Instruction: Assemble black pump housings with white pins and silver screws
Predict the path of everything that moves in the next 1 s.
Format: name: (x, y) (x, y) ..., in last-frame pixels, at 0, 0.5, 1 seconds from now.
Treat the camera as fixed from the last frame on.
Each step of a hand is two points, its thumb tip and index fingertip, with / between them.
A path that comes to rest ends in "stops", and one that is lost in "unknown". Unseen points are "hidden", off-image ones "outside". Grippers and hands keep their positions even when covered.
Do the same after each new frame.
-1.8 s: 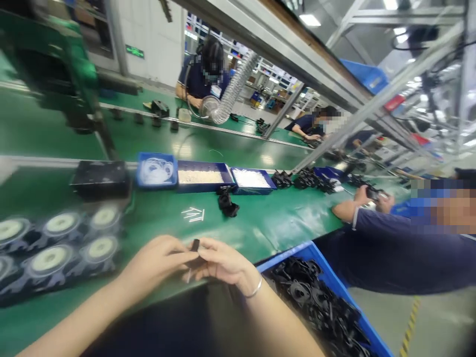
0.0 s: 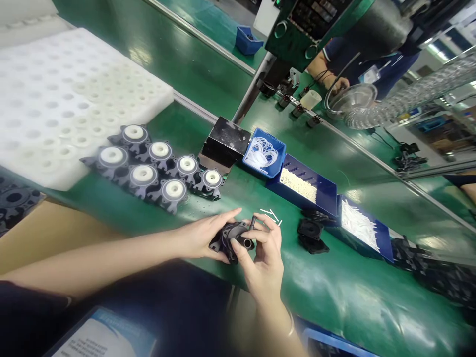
black pump base with white rotor: (225, 243) (217, 245) (213, 255)
left hand: (228, 264)/(240, 210) (229, 262)/(238, 234) (226, 265)/(235, 234)
right hand: (235, 240)/(242, 236) (230, 236)/(239, 242) (230, 240)/(236, 244)

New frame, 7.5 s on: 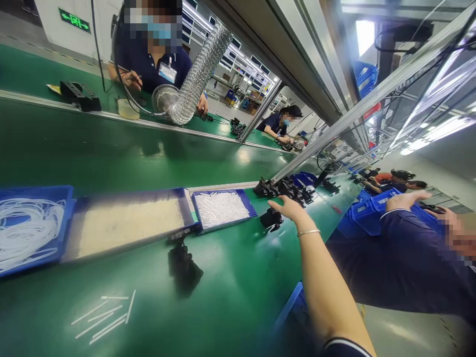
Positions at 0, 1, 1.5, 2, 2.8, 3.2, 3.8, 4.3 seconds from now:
black pump housing cover: (271, 216) (261, 183) (262, 186) (258, 193) stops
black pump base with white rotor: (271, 222) (261, 187) (262, 191) (258, 199) stops
white pin: hidden hidden hidden hidden (108, 309) (125, 296) (133, 300) (136, 291)
right hand: (268, 202)/(276, 197) (251, 183)/(260, 179) (254, 189)/(261, 185) (218, 204)/(218, 206) (122, 309)/(134, 304) (132, 300)/(128, 308) (129, 302)/(131, 302) (131, 292)/(134, 284)

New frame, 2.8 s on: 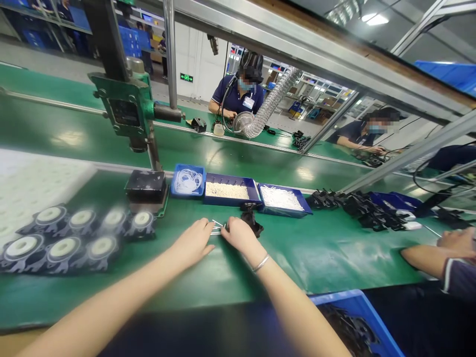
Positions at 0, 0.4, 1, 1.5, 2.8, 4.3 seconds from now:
white pin: (219, 224) (225, 223) (231, 223) (232, 221) (205, 234) (189, 234)
small cream cap: hidden hidden hidden (225, 185) (192, 237) (188, 231)
left hand: (212, 243)/(216, 225) (230, 192)/(227, 188) (229, 196)/(227, 193) (233, 189)/(229, 187) (193, 231)/(190, 239) (187, 226)/(185, 235)
right hand: (225, 226)/(229, 228) (227, 227)/(227, 228) (230, 222)/(230, 224) (230, 219)/(230, 218) (210, 235)/(210, 238) (193, 241)/(191, 242)

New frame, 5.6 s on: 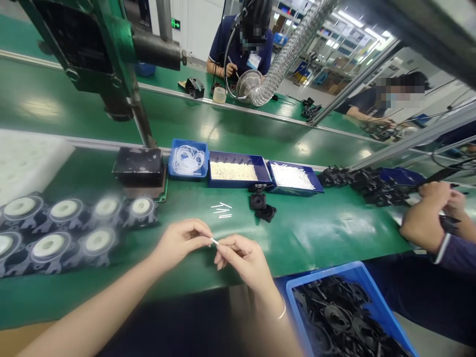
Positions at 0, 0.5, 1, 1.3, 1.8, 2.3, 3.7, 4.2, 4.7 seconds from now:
right hand: (219, 249)/(216, 251) (218, 247)/(215, 248) (216, 244)/(213, 247) (212, 243)/(211, 245) (210, 244)/(211, 248) (216, 244)/(211, 246) (219, 244)/(213, 249) (227, 242)/(222, 249) (223, 243)/(217, 251)

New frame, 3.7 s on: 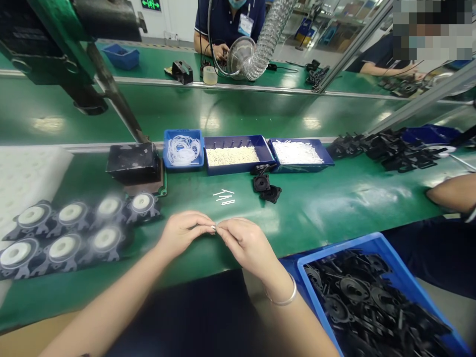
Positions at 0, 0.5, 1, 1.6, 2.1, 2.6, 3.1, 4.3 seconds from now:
white pin: (216, 227) (219, 223) (215, 227) (214, 227) (219, 221) (237, 194) stops
white pin: hidden hidden hidden hidden (228, 202) (228, 202) (226, 207) (214, 228)
small cream cap: (213, 227) (209, 221) (212, 225) (212, 226) (215, 224) (208, 215) (209, 216) (210, 227)
left hand: (215, 227)/(215, 229) (209, 220)/(210, 224) (214, 226)/(214, 227) (213, 227)/(214, 229) (212, 224)/(214, 226) (207, 216)/(209, 218) (209, 219)/(210, 220) (212, 228)/(214, 230)
right hand: (220, 230)/(215, 235) (227, 226)/(223, 235) (223, 229)/(218, 237) (223, 230)/(219, 235) (226, 220)/(226, 228) (241, 194)/(240, 194) (229, 209)/(229, 213) (217, 232)/(220, 237)

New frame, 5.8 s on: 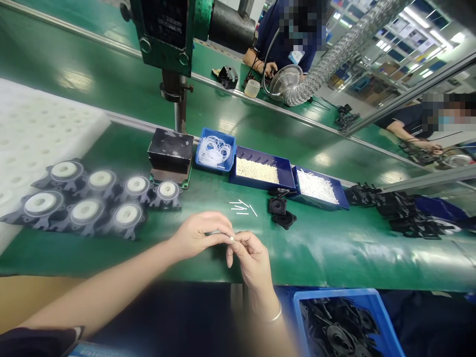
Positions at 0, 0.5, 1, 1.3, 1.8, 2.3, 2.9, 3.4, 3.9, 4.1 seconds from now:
white pin: (232, 239) (233, 237) (231, 237) (232, 237) (231, 241) (242, 225) stops
small cream cap: (231, 238) (231, 236) (229, 235) (229, 235) (227, 239) (222, 216) (240, 214) (235, 198) stops
left hand: (232, 239)/(235, 241) (232, 238)/(235, 241) (230, 237)/(233, 239) (230, 237)/(233, 240) (229, 239)/(233, 243) (222, 213)/(222, 221) (240, 208)/(235, 214) (233, 196)/(226, 201) (263, 173)/(262, 172) (261, 178)/(258, 174)
right hand: (233, 243)/(231, 243) (233, 240)/(230, 244) (231, 239)/(230, 242) (232, 240)/(230, 246) (229, 240)/(229, 244) (242, 229)/(239, 234) (244, 231)/(238, 232) stops

